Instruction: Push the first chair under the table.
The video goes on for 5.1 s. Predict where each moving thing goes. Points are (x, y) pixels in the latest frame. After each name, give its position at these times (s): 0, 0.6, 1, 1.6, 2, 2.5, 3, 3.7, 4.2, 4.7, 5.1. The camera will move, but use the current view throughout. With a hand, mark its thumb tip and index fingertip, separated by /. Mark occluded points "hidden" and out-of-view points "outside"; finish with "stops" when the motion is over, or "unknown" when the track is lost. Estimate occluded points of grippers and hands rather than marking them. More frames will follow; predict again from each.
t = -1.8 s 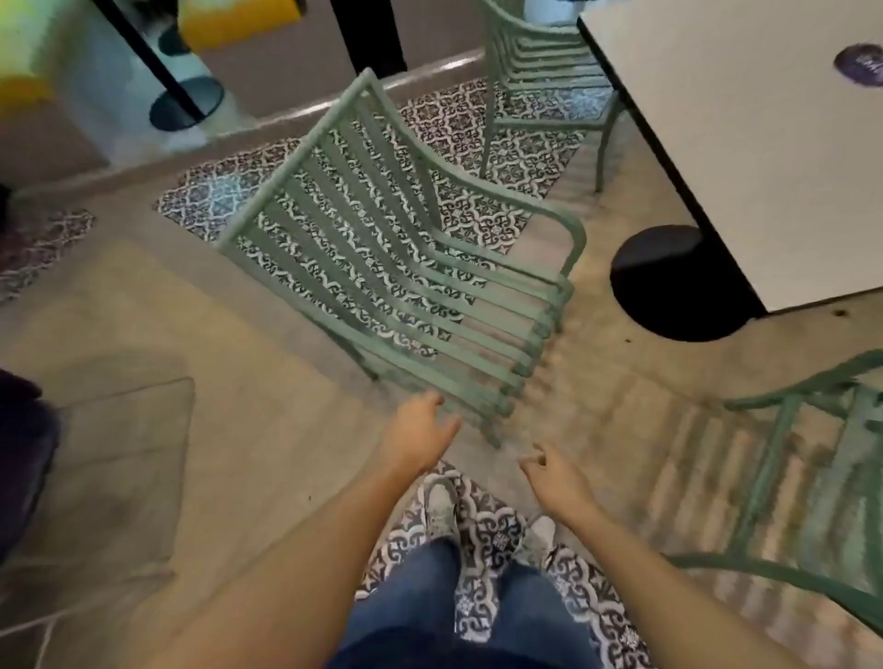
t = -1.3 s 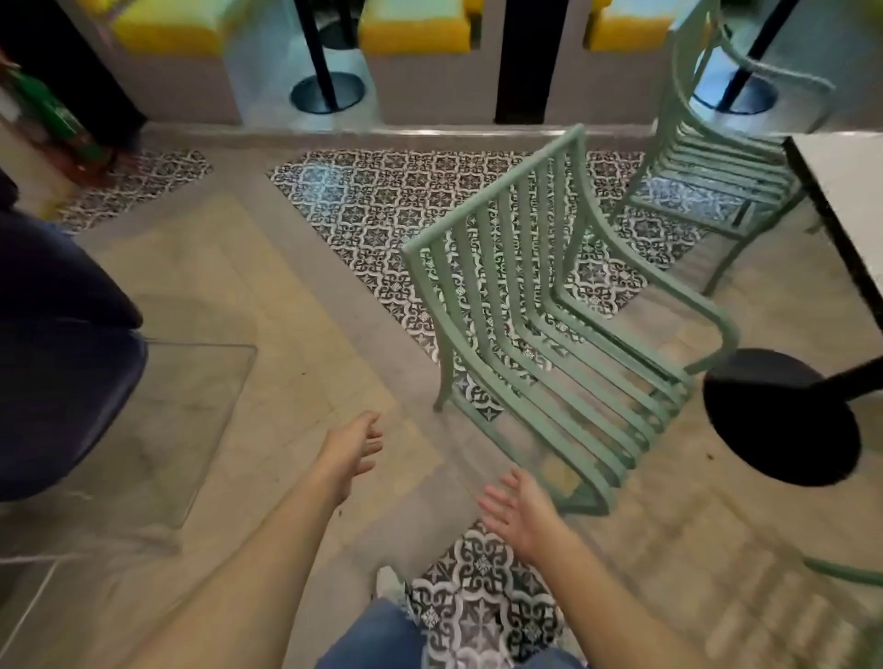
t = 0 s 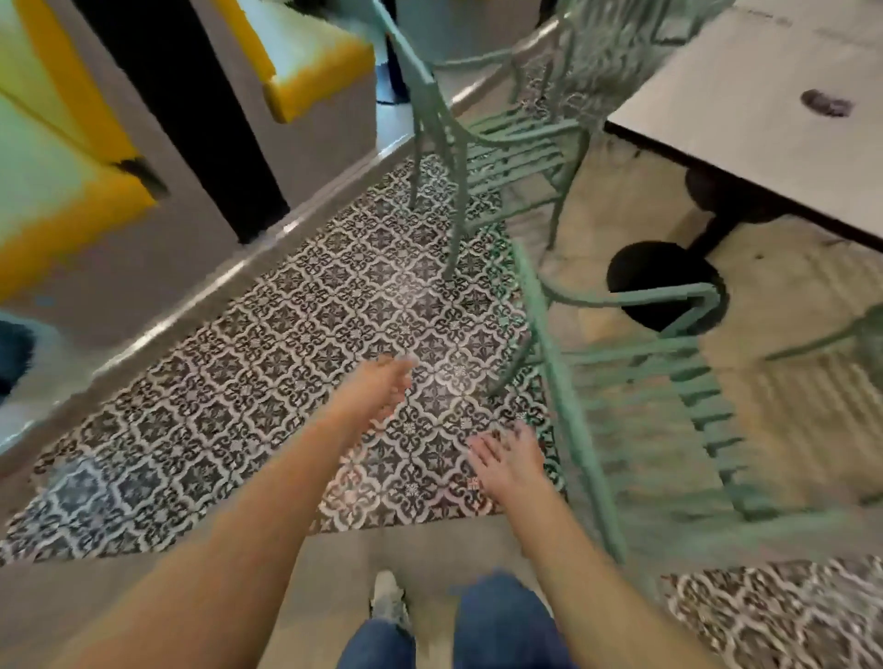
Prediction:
green slatted armchair: (621, 403) (615, 412) (614, 414) (630, 412) (630, 394) (621, 380) (623, 390) (629, 381) (644, 367) (674, 332) (685, 303)
left hand: (409, 359)/(413, 370) (558, 290)/(548, 310) (557, 288)/(546, 298) (561, 302)/(556, 308) (564, 311)/(565, 313) (554, 329)/(557, 328) (547, 339)/(540, 348) (582, 388)/(585, 369) (606, 373)/(600, 363) (648, 329)/(629, 322) (657, 292)/(641, 289)
right hand: (510, 424)/(493, 437) (606, 422)/(588, 418) (612, 480)/(613, 481) (651, 496)/(658, 504) (697, 489)/(716, 497) (725, 480)/(737, 485) (738, 490)/(735, 500) (723, 481)/(715, 477) (747, 458)/(739, 474) (775, 399)/(788, 421) (768, 361)/(787, 376)

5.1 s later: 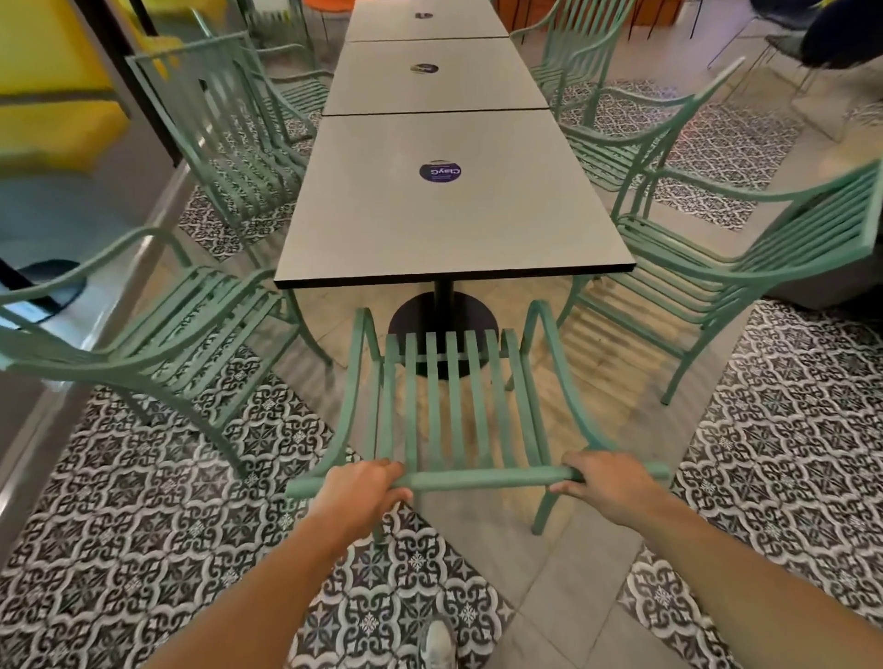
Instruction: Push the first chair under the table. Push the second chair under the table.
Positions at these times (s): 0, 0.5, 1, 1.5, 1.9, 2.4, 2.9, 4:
green slatted armchair: (453, 417) (450, 392) (453, 382) (448, 384) (447, 386) (639, 301) stops
left hand: (417, 490)/(403, 478) (421, 445)/(409, 438) (416, 423)/(408, 415) (408, 431)/(398, 425) (407, 433)/(398, 429) (350, 387)/(334, 384) (545, 406)/(538, 392) outside
right hand: (546, 488)/(567, 480) (544, 441)/(561, 437) (535, 424)/(555, 421) (531, 426)/(552, 425) (530, 429)/(552, 428) (589, 386)/(607, 376) (698, 448)/(721, 423) outside

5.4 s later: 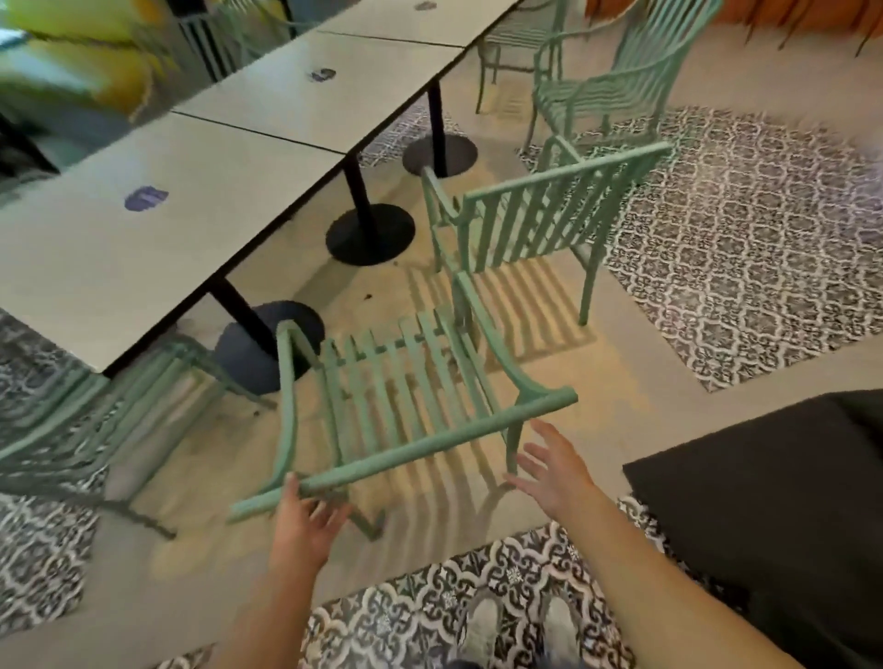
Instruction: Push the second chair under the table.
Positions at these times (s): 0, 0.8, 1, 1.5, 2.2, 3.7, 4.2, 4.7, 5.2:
green slatted armchair: (400, 400) (409, 408) (408, 399) (411, 380) (401, 365) (360, 340) stops
green slatted armchair: (524, 228) (524, 228) (524, 228) (524, 228) (524, 228) (524, 228) (512, 233) (512, 234) (506, 221)
left hand: (302, 472)/(323, 479) (294, 481)/(299, 487) (315, 471)/(317, 476) (363, 427)/(371, 432) (368, 381)/(372, 380) (464, 253)/(475, 268) (514, 162)/(512, 185) (539, 162)/(532, 178) (534, 140)/(530, 154)
right hand: (530, 424)/(527, 429) (516, 400)/(524, 393) (523, 374)/(529, 370) (522, 293)/(527, 290) (490, 255)/(492, 254) (544, 158)/(548, 179) (598, 155)/(601, 165) (611, 138)/(610, 143) (598, 112)/(600, 109)

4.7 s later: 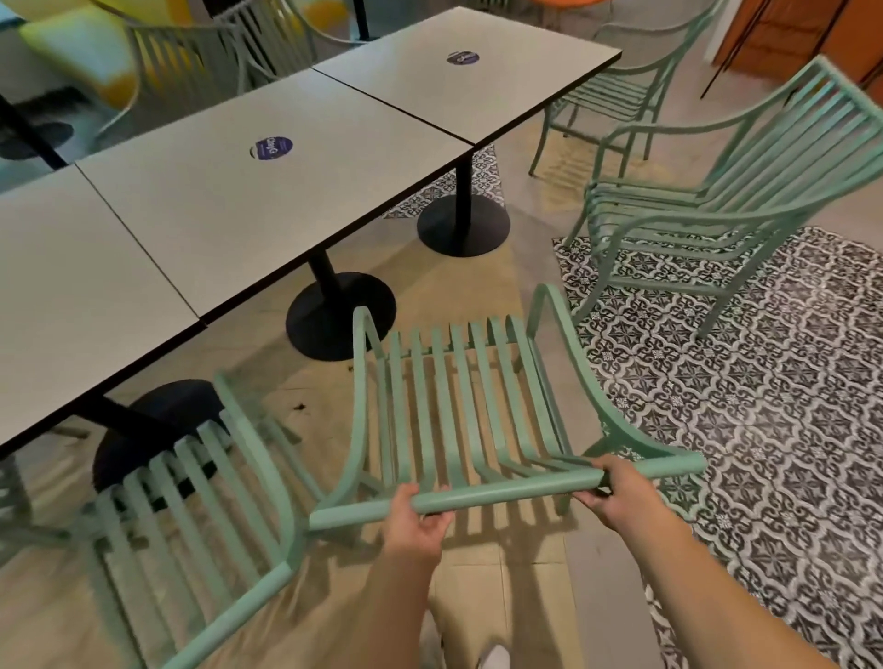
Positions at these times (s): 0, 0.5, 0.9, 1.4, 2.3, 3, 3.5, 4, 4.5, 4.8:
green slatted armchair: (186, 545) (186, 545) (186, 545) (186, 545) (203, 539) (181, 519) (170, 521) stops
green slatted armchair: (469, 421) (478, 379) (486, 364) (494, 337) stops
left hand: (427, 489)/(421, 493) (456, 409)/(452, 419) (449, 384)/(447, 403) (199, 649)/(254, 643) outside outside outside outside outside outside
right hand: (585, 462)/(586, 461) (590, 381)/(592, 380) (596, 351)/(594, 360) (369, 502)/(372, 502) (212, 565)/(252, 545) (185, 513)/(223, 497) (168, 513)/(212, 499) (157, 515)/(204, 499) (158, 511)/(197, 499) (163, 518)/(185, 510)

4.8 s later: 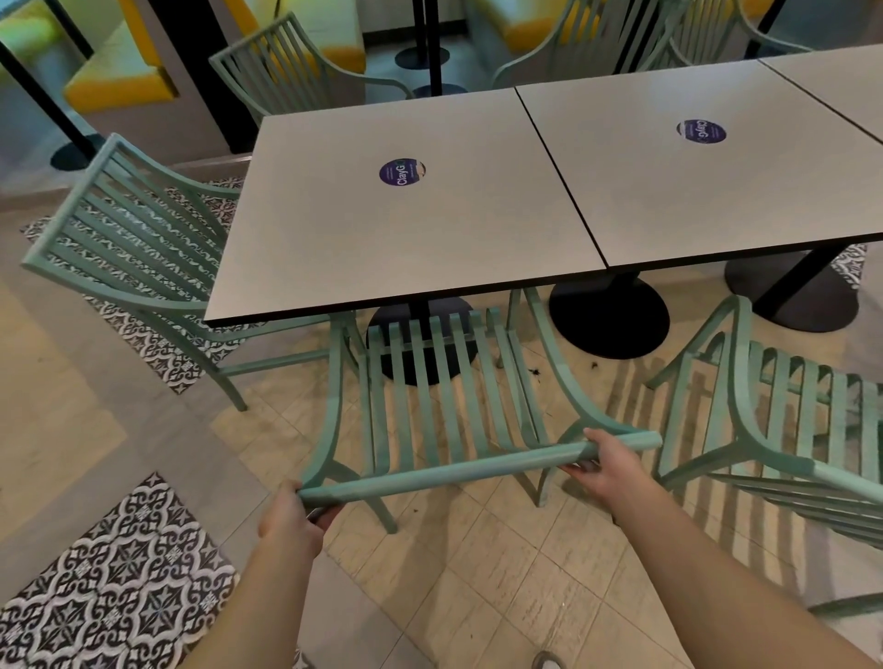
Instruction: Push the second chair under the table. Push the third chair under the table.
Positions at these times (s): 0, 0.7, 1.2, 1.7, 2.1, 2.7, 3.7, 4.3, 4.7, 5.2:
green slatted armchair: (446, 407) (451, 430) (460, 422) (469, 408) (467, 401) stops
green slatted armchair: (800, 432) (800, 432) (800, 432) (800, 432) (800, 432) (800, 432) outside outside outside outside
left hand: (306, 477)/(308, 487) (310, 515)/(314, 521) (325, 502)/(327, 512) (341, 476)/(343, 487) (333, 473)/(340, 492) (522, 448)/(518, 444) outside/(882, 493) outside/(879, 480) outside outside
right hand: (580, 433)/(586, 435) (595, 466)/(603, 464) (605, 453)/(613, 454) (615, 436)/(624, 438) (629, 434)/(631, 441) outside outside outside outside outside

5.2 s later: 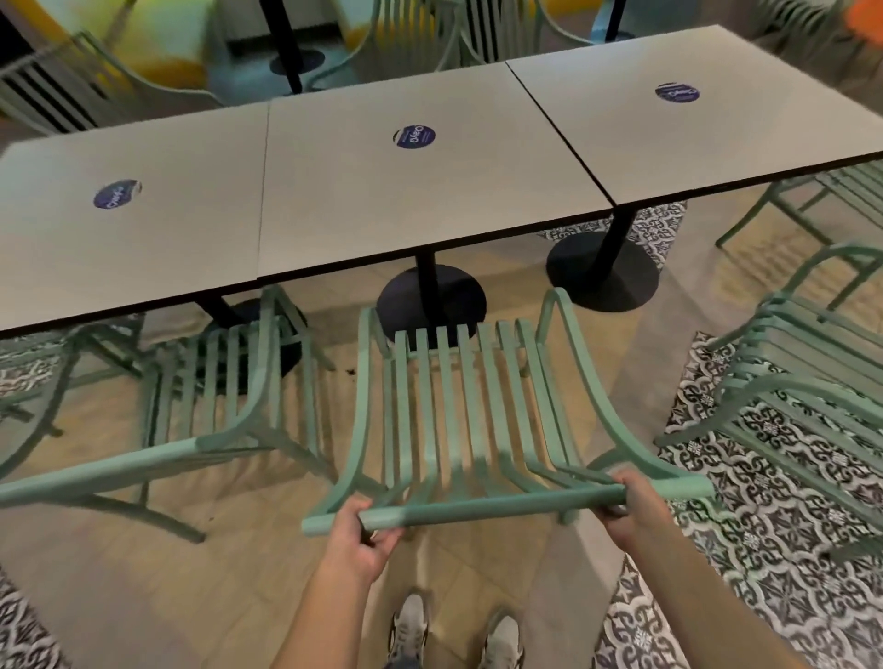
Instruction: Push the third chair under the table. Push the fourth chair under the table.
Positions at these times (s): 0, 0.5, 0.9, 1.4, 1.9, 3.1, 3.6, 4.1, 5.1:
green slatted armchair: (476, 430) (469, 431) (462, 434) (470, 420) (466, 375) (457, 311) (456, 306) (460, 300) (464, 299)
left hand: (375, 502)/(377, 504) (344, 514)/(349, 525) (401, 521)/(395, 484) (422, 526)/(409, 506) (426, 447)/(415, 440) (418, 365)/(411, 361) (413, 366)/(408, 362) (418, 363)/(413, 359) (439, 354)/(435, 347)
right hand: (604, 478)/(610, 478) (612, 457)/(621, 471) (593, 498)/(605, 454) (593, 483)/(594, 458) (582, 401)/(583, 388) (555, 329)/(554, 322) (552, 328)/(554, 322) (556, 325)/(557, 318) (585, 363)/(586, 343)

